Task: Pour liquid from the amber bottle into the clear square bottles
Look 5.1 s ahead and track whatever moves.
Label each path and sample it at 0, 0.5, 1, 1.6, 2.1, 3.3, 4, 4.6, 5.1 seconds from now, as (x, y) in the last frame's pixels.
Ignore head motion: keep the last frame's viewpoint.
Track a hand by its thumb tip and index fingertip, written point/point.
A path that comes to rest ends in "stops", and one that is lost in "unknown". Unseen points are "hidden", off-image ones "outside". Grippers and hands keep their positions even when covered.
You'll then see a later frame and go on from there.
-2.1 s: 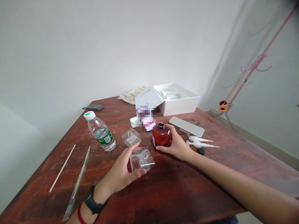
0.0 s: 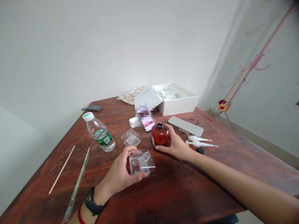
amber bottle: (161, 136) (159, 137) (159, 140) (158, 142) stops
clear square bottle: (142, 163) (138, 159) (137, 158) (136, 160) stops
left hand: (147, 174)/(137, 150) (143, 168)/(134, 142) (142, 168)/(135, 142) (143, 167)/(136, 142) (143, 168)/(137, 143) (145, 169)/(137, 143) stops
right hand: (156, 148)/(160, 126) (156, 150)/(157, 127) (159, 150)/(156, 130) (163, 149)/(153, 133) (164, 147)/(152, 134) (168, 143)/(152, 135) stops

